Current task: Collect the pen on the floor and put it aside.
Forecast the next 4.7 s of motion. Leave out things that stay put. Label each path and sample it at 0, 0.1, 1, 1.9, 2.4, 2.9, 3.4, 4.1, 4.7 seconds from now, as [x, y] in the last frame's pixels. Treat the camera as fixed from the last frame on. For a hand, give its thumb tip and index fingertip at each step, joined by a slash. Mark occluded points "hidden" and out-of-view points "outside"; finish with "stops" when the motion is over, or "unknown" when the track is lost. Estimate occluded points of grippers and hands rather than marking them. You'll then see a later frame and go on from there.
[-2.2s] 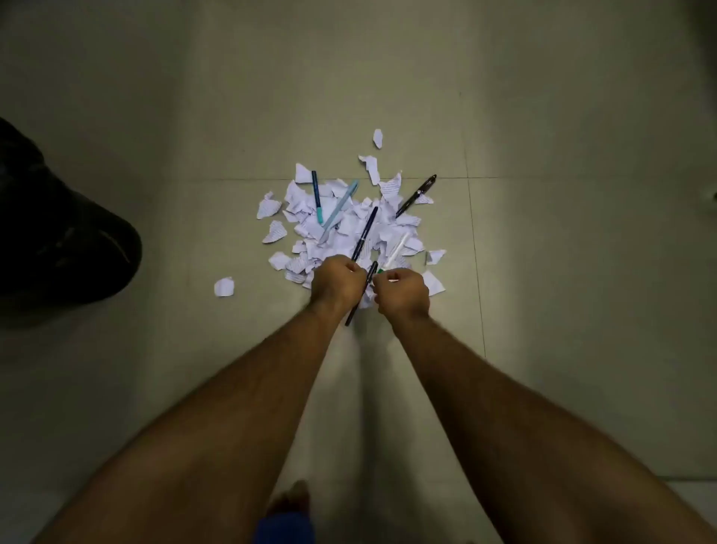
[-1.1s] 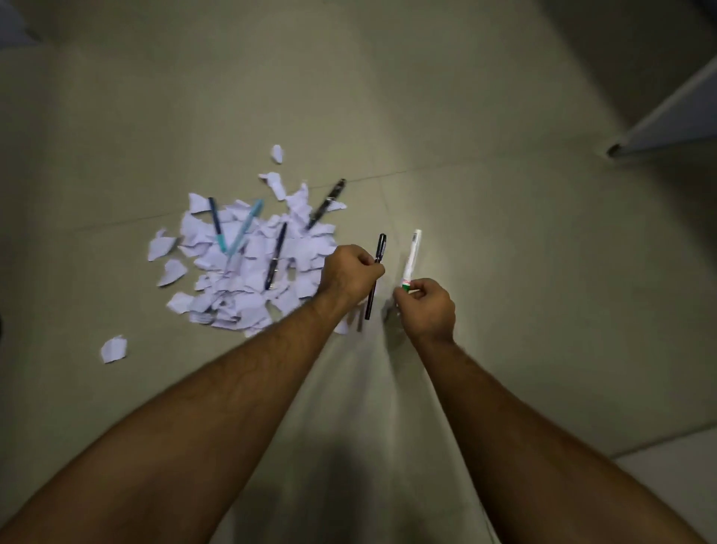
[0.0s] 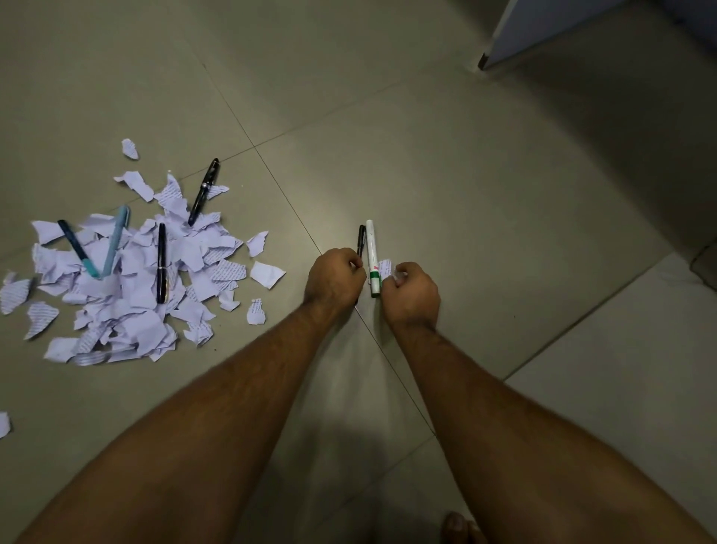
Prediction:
black pen with metal band: [161, 262] [161, 262] [161, 262] [157, 242] [156, 242] [223, 234] [326, 255] stops
thick glossy black pen: [203, 192] [203, 192] [203, 192] [201, 184] [185, 190] [254, 215] [340, 252] stops
left hand: [356, 268]/[360, 266] [358, 268]/[361, 267] [178, 280]/[178, 276] [160, 249]/[159, 258] [148, 247]/[147, 256] [221, 244]/[216, 257] [323, 261]/[316, 271] [73, 262]/[75, 268] [76, 268]/[74, 277]
right hand: [392, 274]/[400, 269] [394, 275]/[407, 265] [214, 283]/[217, 283] [176, 205]/[209, 210] [173, 214]/[202, 218] [249, 257]/[254, 263] [336, 278]/[346, 278] [113, 254]/[123, 255] [92, 255]/[111, 251]

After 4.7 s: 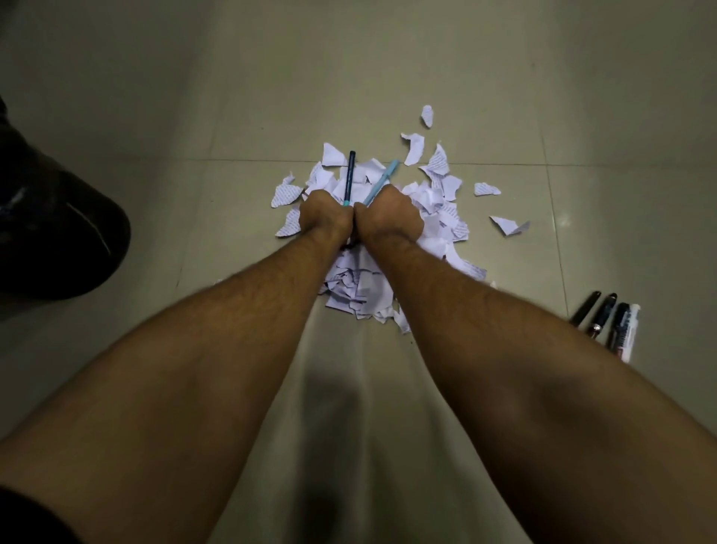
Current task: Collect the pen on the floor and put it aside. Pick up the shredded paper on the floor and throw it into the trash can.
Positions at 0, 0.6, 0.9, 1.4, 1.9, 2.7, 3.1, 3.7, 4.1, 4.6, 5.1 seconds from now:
dark pen with teal end: [350, 179] [353, 166] [460, 205] [568, 315] [562, 319] stops
light blue pen: [380, 185] [381, 191] [499, 230] [595, 326] [586, 334] stops
trash can with black liner: [50, 219] [50, 219] [50, 219] [50, 219] [50, 219] outside outside [23, 220] [40, 222] stops
left hand: [346, 201]/[334, 206] [362, 195]/[348, 203] [465, 242]/[451, 254] [560, 342]/[528, 334] [478, 303]/[468, 298] outside outside [32, 286]/outside [287, 290]/[290, 290] [381, 297]/[370, 257] [354, 271]/[360, 272]
right hand: [363, 197]/[374, 200] [374, 206]/[386, 196] [485, 258]/[490, 248] [578, 352]/[578, 350] [523, 298]/[521, 294] outside outside [53, 203]/[75, 207] [298, 232]/[300, 250] [390, 302]/[402, 266] [422, 283]/[412, 275]

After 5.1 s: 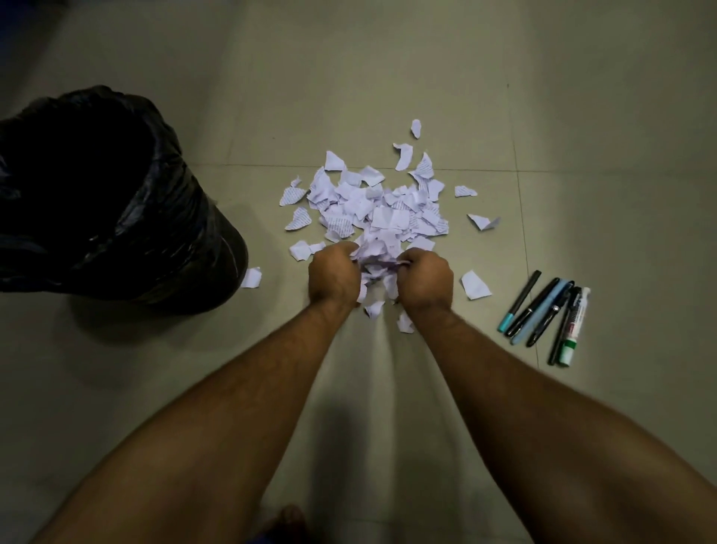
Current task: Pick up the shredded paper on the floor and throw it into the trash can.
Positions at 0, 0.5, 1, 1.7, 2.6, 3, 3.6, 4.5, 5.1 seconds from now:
handful of torn white paper: [379, 260] [322, 185] [3, 93] hidden hidden hidden hidden hidden hidden
handful of torn white paper: hidden hidden hidden hidden [387, 261] [387, 263] [384, 253] [38, 113] hidden
left hand: [349, 257]/[355, 258] [298, 182]/[295, 196] [11, 91]/[9, 106] [129, 116]/[143, 120] [384, 293]/[382, 255] [376, 283]/[378, 252] [356, 266]/[357, 271] [17, 110]/[19, 138] [45, 139]/[45, 124]
right hand: [406, 267]/[399, 262] [354, 182]/[344, 179] [4, 80]/[3, 77] [139, 69]/[140, 65] [393, 280]/[397, 250] [391, 282]/[390, 248] [410, 271]/[408, 275] [64, 108]/[69, 127] [59, 126]/[52, 100]

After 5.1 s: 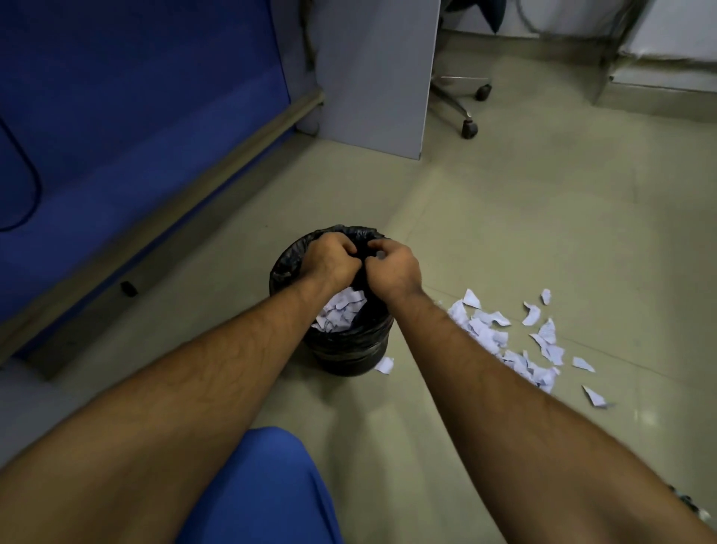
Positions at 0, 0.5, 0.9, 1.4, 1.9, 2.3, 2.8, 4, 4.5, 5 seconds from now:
handful of torn white paper: hidden hidden [493, 385] [496, 392] [511, 381] [505, 321] [348, 248] hidden hidden hidden
left hand: [355, 261]/[357, 252] [428, 268]/[430, 260] [487, 371]/[482, 355] [490, 402]/[483, 389] [480, 374]/[489, 380] [478, 311]/[476, 326] [343, 242]/[330, 263] [483, 421]/[474, 376] [501, 442]/[493, 390] [487, 448]/[484, 424]
right hand: [371, 261]/[366, 242] [455, 261]/[447, 257] [512, 379]/[517, 367] [508, 405]/[508, 399] [526, 392]/[526, 402] [520, 328]/[525, 356] [353, 255]/[360, 267] [503, 437]/[543, 429] [499, 438]/[526, 414] [492, 454]/[496, 431]

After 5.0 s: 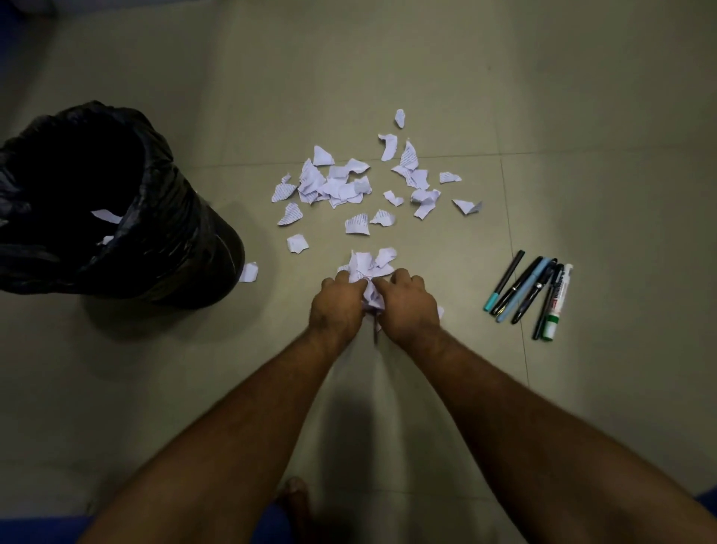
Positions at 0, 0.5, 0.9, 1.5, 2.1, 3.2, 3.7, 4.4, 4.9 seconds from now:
handful of torn white paper: [371, 280] [371, 281] [342, 227] [29, 148] hidden hidden hidden hidden hidden
handful of torn white paper: hidden hidden hidden hidden hidden [366, 298] [364, 299] [359, 265] [358, 263]
left hand: [370, 303]/[365, 282] [354, 294]/[356, 290] [322, 234]/[318, 235] [25, 164]/[20, 170] [62, 167]/[80, 153] [349, 328]/[343, 313] [355, 319]/[343, 304] [286, 293]/[277, 276] [281, 285]/[266, 264]
right hand: [375, 306]/[377, 282] [389, 293]/[386, 289] [357, 225]/[356, 232] [43, 142]/[62, 159] [47, 128]/[50, 116] [374, 312]/[381, 291] [363, 318]/[379, 291] [369, 289]/[382, 262] [372, 281]/[384, 260]

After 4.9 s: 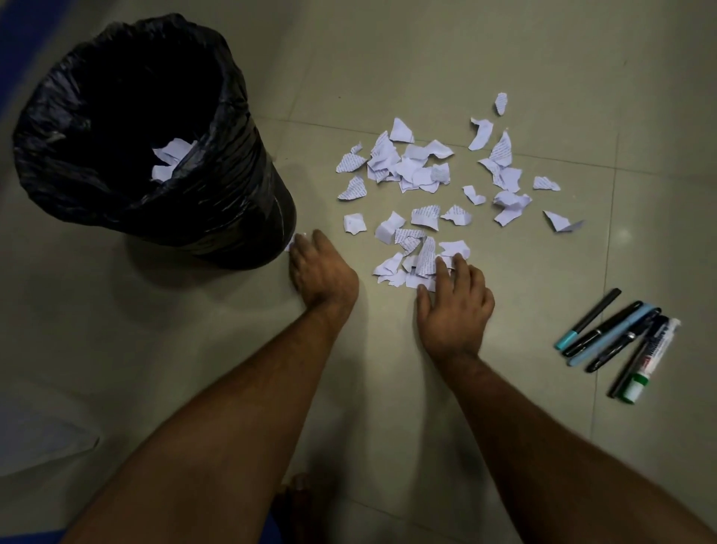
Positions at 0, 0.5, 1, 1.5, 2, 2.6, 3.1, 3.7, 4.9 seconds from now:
handful of torn white paper: [418, 261] [420, 257] [427, 261] [421, 276] [392, 196] [111, 79] hidden hidden hidden
left hand: [328, 267]/[316, 240] [396, 255]/[387, 222] [412, 274]/[417, 257] [398, 281]/[407, 281] [364, 188]/[372, 185] [87, 71]/[77, 45] [186, 55]/[204, 51] [427, 257]/[417, 229] [513, 196]/[506, 196]
right hand: [430, 286]/[448, 265] [427, 287]/[452, 260] [426, 277]/[425, 266] [437, 276]/[435, 287] [392, 204]/[397, 210] [104, 94]/[124, 84] [257, 48]/[253, 32] [467, 247]/[477, 233] [504, 242]/[546, 230]

